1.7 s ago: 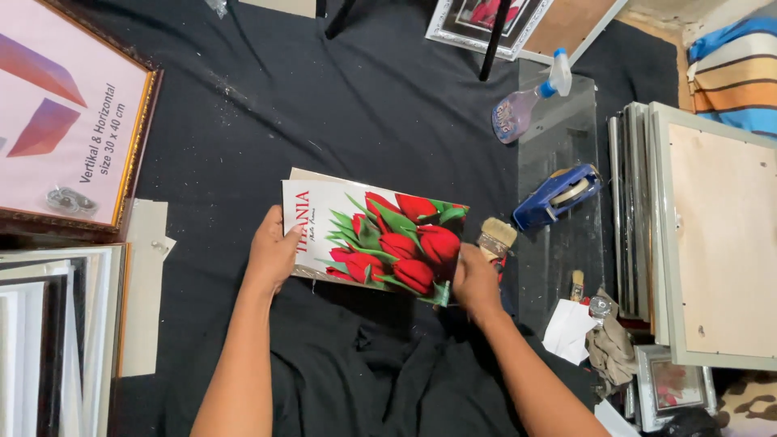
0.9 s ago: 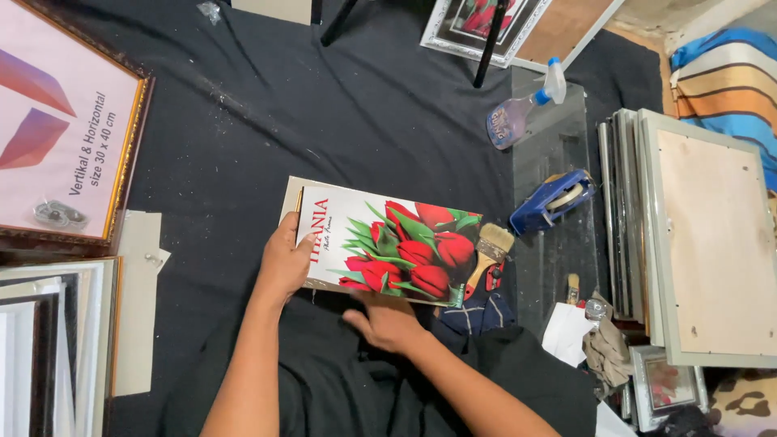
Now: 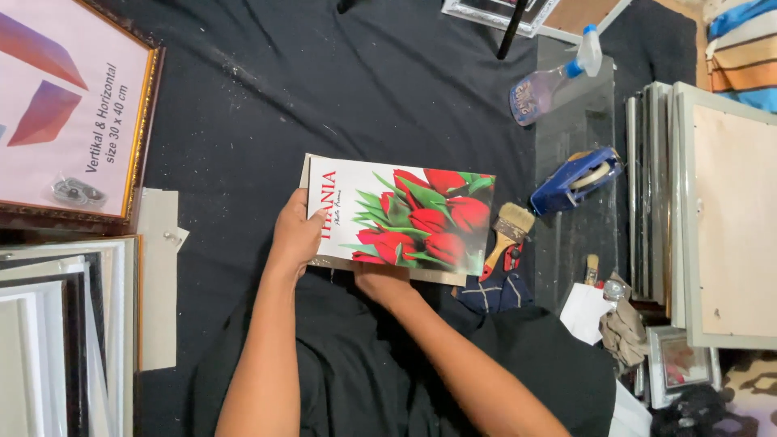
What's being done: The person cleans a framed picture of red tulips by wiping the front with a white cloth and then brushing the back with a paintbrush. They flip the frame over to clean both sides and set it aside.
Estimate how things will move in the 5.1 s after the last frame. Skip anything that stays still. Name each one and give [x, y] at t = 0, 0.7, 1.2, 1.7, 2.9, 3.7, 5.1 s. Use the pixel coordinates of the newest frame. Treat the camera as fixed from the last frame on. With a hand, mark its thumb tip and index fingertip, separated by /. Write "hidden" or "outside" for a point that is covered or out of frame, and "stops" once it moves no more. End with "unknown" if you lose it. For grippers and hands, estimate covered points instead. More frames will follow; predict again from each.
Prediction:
beige picture frame: [384, 223] [384, 223] [388, 221] [389, 221] [388, 220] [406, 206] [418, 224]
crumpled white tissue: hidden [464, 207] [480, 206] [512, 204] stops
left hand: [328, 214]/[332, 200] [335, 220]/[318, 209] [345, 225]/[300, 188] [344, 212]/[296, 196] [338, 200]/[308, 206] [348, 194]/[311, 202] [316, 239]/[312, 220]
right hand: [342, 262]/[352, 238] [456, 221]/[463, 202] [438, 230]/[470, 208] [451, 234]/[475, 229] [451, 225]/[476, 223] [508, 182]/[493, 201] [520, 231]/[519, 224]

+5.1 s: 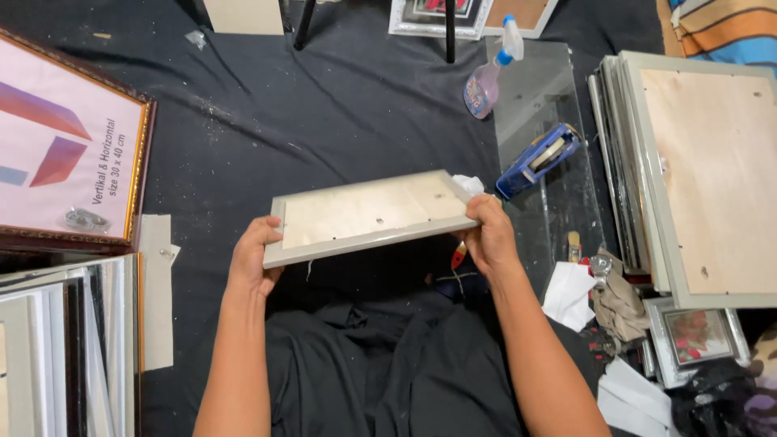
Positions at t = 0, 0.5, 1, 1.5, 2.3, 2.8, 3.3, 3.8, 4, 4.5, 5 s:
beige picture frame: [370, 216] [351, 208] stops
crumpled white tissue: [467, 186] [467, 186] [467, 186] [467, 186] [457, 187] [475, 172] [374, 243] [329, 224] [321, 221] [314, 226] [309, 226]
left hand: [277, 238]/[275, 223] [278, 240]/[279, 210] [283, 202]/[287, 203] [284, 202]/[277, 214] [320, 255]/[269, 208] [327, 271]/[264, 228] [352, 254]/[359, 242] [301, 263]/[256, 207] [292, 264]/[254, 214] [303, 259]/[255, 214] [304, 268]/[258, 212]
right hand: [472, 212]/[472, 205] [434, 227]/[431, 206] [427, 229]/[435, 213] [428, 220]/[439, 210] [461, 197]/[475, 180] [506, 174]/[505, 172] [390, 232]/[379, 222] [368, 263]/[358, 225] [373, 250]/[373, 210] [326, 240]/[319, 234] [306, 259]/[315, 234]

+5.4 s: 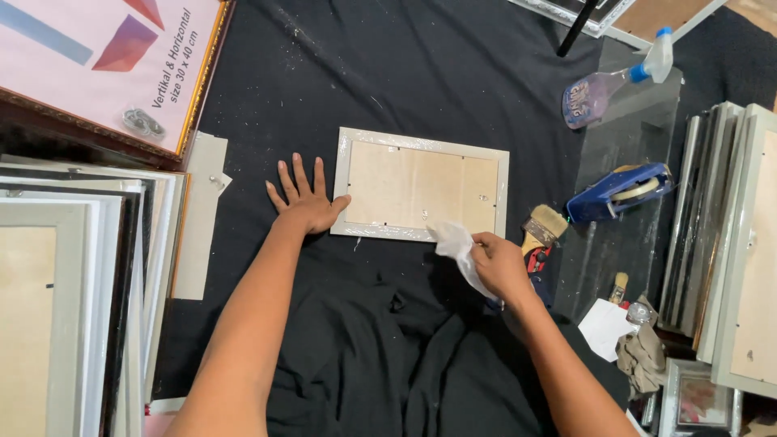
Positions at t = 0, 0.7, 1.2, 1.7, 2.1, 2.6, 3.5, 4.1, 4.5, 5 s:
crumpled white tissue: [463, 251] [416, 247] [465, 248] [490, 244] [498, 228] [494, 177] [382, 187] [465, 273] [470, 278] [470, 278]
wide paintbrush with red-tipped handle: [539, 233] [539, 233] [539, 233] [539, 233] [539, 233] [539, 233] [539, 233] [539, 233] [538, 234] [581, 212]
left hand: [349, 195]/[318, 161] [363, 216]/[316, 159] [361, 219]/[313, 161] [358, 222]/[310, 158] [361, 222]/[312, 161] [363, 220]/[314, 160] [357, 220]/[318, 159] [362, 221]/[315, 158] [364, 223]/[316, 157] [451, 288]/[459, 240]
right hand: [473, 247]/[470, 240] [419, 244]/[418, 225] [425, 268]/[471, 239] [455, 237]/[506, 222] [474, 210]/[507, 207] [457, 161]/[490, 152] [351, 201]/[371, 170] [473, 271]/[471, 260] [510, 251]/[541, 245] [573, 232]/[572, 222]

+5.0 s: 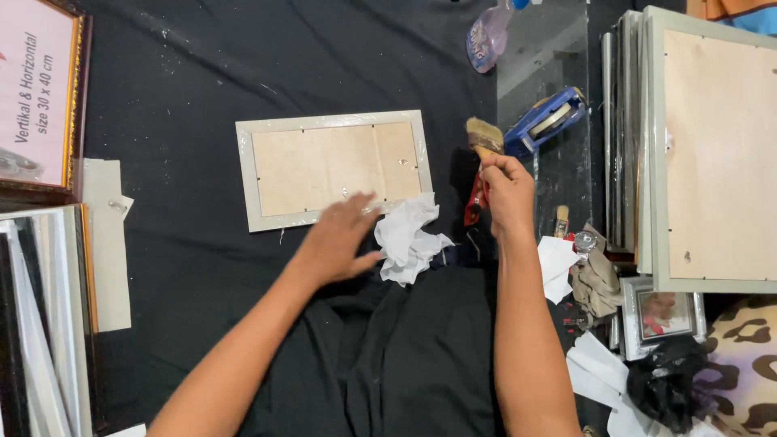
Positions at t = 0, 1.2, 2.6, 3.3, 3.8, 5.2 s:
wide paintbrush with red-tipped handle: [488, 152] [406, 154] [410, 115] [273, 145] [258, 188] [404, 184]
left hand: [383, 258]/[381, 208] [287, 226]/[208, 187] [291, 219]/[213, 183] [293, 230]/[213, 183] [255, 213]/[193, 173] [290, 226]/[211, 183]
right hand: [486, 175]/[483, 164] [406, 151]/[401, 146] [415, 110]/[413, 106] [269, 137]/[271, 137] [257, 171]/[257, 177] [410, 176]/[407, 177]

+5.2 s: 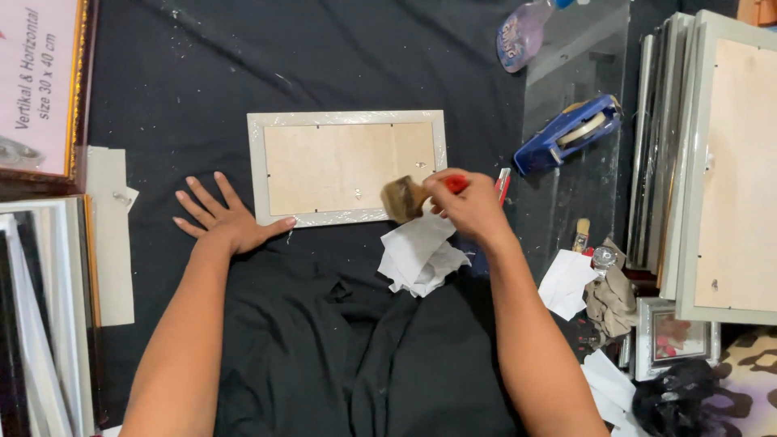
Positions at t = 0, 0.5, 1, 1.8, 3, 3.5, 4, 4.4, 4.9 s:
wide paintbrush with red-tipped handle: [421, 193] [483, 211] [480, 175] [466, 159] [256, 215] [336, 221] [339, 192] [309, 189] [471, 146]
left hand: [298, 225]/[218, 175] [295, 223]/[215, 174] [298, 225]/[215, 176] [299, 223]/[217, 175] [252, 200]/[203, 165] [302, 232]/[224, 175] [299, 229]/[221, 175] stops
right hand: [429, 186]/[424, 185] [490, 189]/[491, 204] [492, 156]/[483, 171] [476, 151]/[470, 155] [261, 213]/[258, 205] [343, 218]/[339, 213] [341, 188]/[337, 188] [314, 186]/[311, 178] [457, 166]/[453, 153]

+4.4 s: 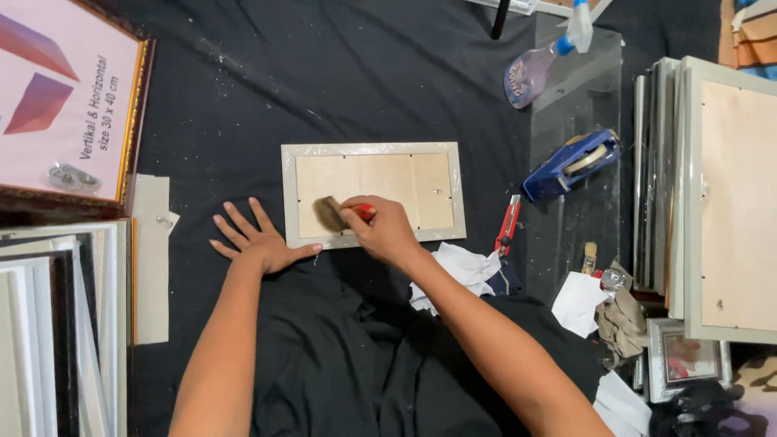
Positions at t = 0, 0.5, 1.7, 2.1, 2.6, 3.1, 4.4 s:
white tissue sheet: hidden hidden [437, 204] [448, 197] [414, 193] [420, 183] [543, 238]
wide paintbrush with red-tipped handle: [341, 214] [487, 175] [499, 206] stops
left hand: [324, 251]/[252, 200] [323, 247]/[248, 199] [324, 251]/[249, 199] [324, 249]/[248, 200] [321, 250]/[249, 199] [321, 248]/[252, 198] [341, 217]/[261, 187]
right hand: [346, 211]/[342, 203] [474, 193]/[470, 181] [464, 202]/[474, 217] [478, 192]/[475, 181] [393, 233]/[399, 206] [393, 208]/[411, 189] [473, 219]/[485, 200]

